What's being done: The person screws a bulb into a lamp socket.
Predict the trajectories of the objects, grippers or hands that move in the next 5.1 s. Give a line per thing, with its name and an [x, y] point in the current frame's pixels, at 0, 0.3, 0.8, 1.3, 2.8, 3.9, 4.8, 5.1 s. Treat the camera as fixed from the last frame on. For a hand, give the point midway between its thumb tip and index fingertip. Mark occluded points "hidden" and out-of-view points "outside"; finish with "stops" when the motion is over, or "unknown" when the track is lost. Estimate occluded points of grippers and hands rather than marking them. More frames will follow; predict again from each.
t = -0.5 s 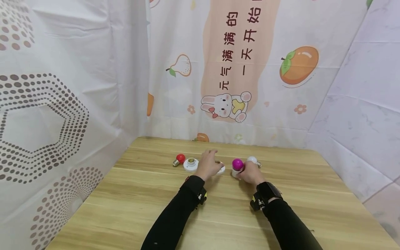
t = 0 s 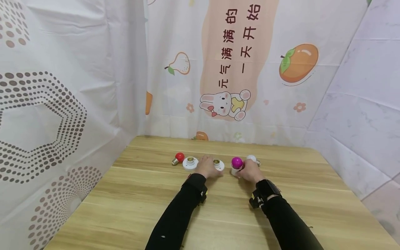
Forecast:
white round lamp socket: [217, 165] [217, 165] [218, 165] [219, 161] [222, 148] [215, 145] [218, 148] [218, 149]
left hand: [222, 169] [221, 169] [222, 170] [224, 164] [226, 148] [217, 142] [219, 144] [220, 145]
right hand: [242, 175] [241, 175] [240, 175] [244, 163] [230, 156] [250, 152] [257, 165] [259, 167]

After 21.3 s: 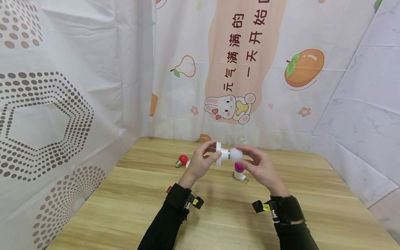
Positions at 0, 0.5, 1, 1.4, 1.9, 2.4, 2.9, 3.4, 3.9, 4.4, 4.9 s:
white light bulb: [236, 155] [236, 155] [236, 156] [236, 157] [235, 155] [236, 156] [236, 156] [237, 158] [237, 156] [234, 149] [232, 144]
right hand: [240, 156] [242, 153] [241, 154] [241, 155] [241, 152] [239, 158] [239, 158] [240, 158] [240, 154] [229, 160] [228, 159]

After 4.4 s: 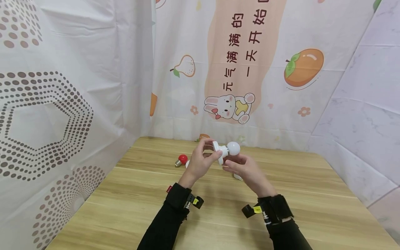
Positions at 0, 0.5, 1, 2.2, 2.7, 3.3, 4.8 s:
white round lamp socket: [221, 152] [221, 150] [221, 156] [219, 177] [219, 182] [220, 179] [219, 174]
white light bulb: [233, 149] [232, 143] [228, 145] [220, 166] [221, 172] [222, 171] [222, 166]
left hand: [221, 147] [221, 148] [222, 156] [221, 183] [222, 186] [220, 184] [203, 166]
right hand: [229, 160] [227, 158] [230, 162] [226, 183] [228, 189] [228, 189] [227, 182]

